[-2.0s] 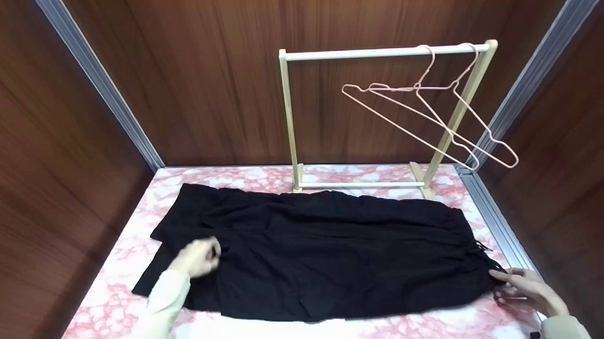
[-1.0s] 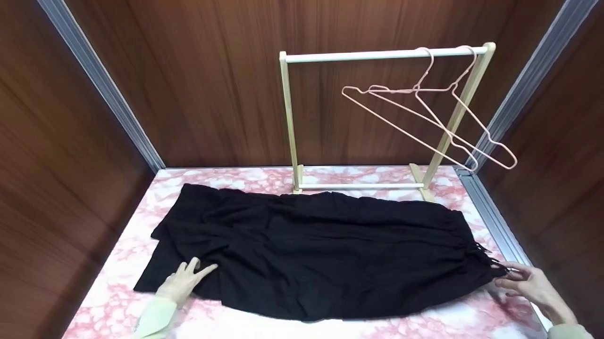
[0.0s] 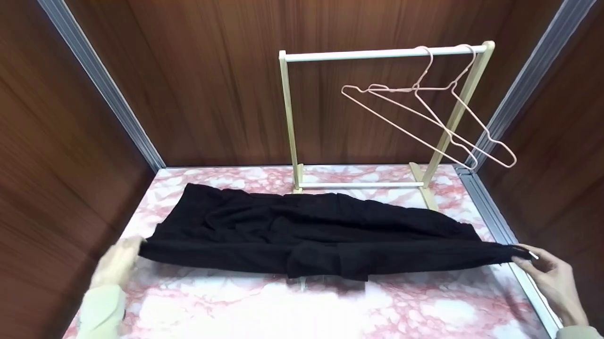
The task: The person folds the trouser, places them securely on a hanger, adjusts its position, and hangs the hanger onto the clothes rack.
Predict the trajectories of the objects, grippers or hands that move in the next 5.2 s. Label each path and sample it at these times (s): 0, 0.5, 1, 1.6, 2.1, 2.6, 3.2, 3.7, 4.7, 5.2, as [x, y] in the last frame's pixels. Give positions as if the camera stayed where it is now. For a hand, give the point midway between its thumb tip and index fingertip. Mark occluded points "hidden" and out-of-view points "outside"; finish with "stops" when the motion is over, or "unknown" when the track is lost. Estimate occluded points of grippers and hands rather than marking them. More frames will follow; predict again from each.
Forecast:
black trousers: [326, 239] [326, 240] [326, 233] [329, 223] [333, 230] [334, 233] [327, 249] stops
left hand: [145, 252] [129, 222] [133, 188] [161, 156] [248, 182] [282, 217] [261, 231] [165, 248] [185, 248] [161, 244]
right hand: [515, 249] [528, 241] [527, 229] [511, 210] [461, 216] [418, 236] [414, 245] stops

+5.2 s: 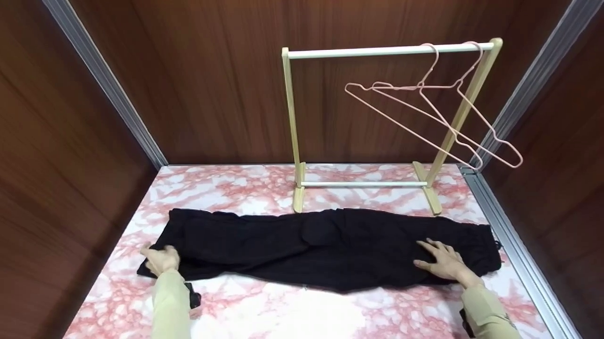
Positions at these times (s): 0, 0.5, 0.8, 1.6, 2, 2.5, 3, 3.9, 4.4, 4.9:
left hand: [163, 241] [168, 245] [232, 222] [266, 219] [264, 196] [287, 200] [336, 254] [315, 259] [302, 258] [296, 249]
right hand: [420, 249] [419, 249] [419, 249] [415, 215] [423, 212] [418, 216] [387, 238] [452, 233] [498, 247] [499, 234]

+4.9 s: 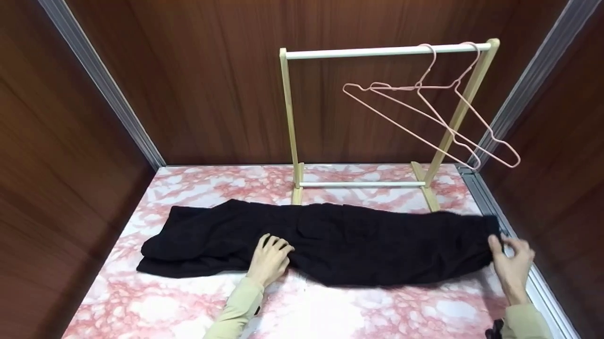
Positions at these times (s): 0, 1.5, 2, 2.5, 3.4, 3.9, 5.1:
left hand: [295, 249] [287, 250] [277, 237] [295, 255] [356, 275] [365, 260] [371, 261]
right hand: [497, 234] [489, 236] [411, 259] [418, 243] [411, 242] [410, 243] [414, 234]

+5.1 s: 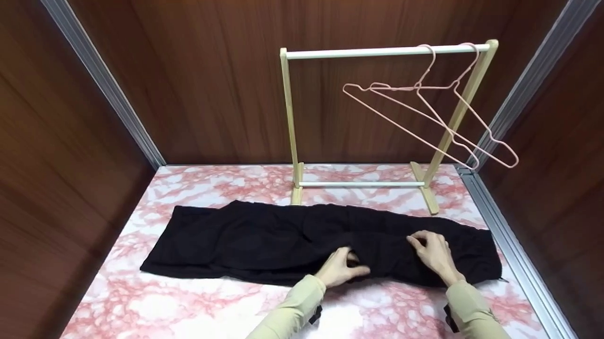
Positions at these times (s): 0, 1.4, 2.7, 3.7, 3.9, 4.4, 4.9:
left hand: [371, 260] [250, 249] [220, 216] [335, 256] [333, 264] [317, 262] [299, 263]
right hand: [413, 233] [410, 251] [410, 252] [371, 244] [366, 249] [365, 283] [372, 291]

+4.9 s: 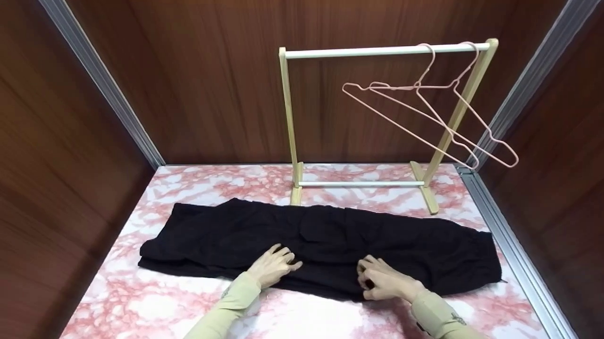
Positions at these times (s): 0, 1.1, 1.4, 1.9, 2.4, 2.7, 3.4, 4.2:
right hand: [371, 291] [496, 246] [495, 253] [491, 249] [492, 246] [490, 248] [497, 244] [469, 234]

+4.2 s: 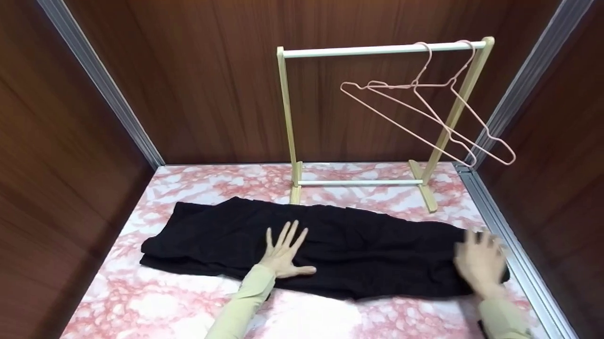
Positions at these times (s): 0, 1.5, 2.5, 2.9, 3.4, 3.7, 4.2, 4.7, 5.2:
black trousers: [328, 250] [345, 253] [348, 249] [341, 250] [329, 250] [330, 251] [327, 260] stops
left hand: [317, 246] [344, 243] [350, 239] [344, 242] [286, 228] [281, 229] [266, 232] [231, 219] [232, 228]
right hand: [467, 232] [408, 250] [397, 234] [392, 239] [392, 242] [396, 241] stops

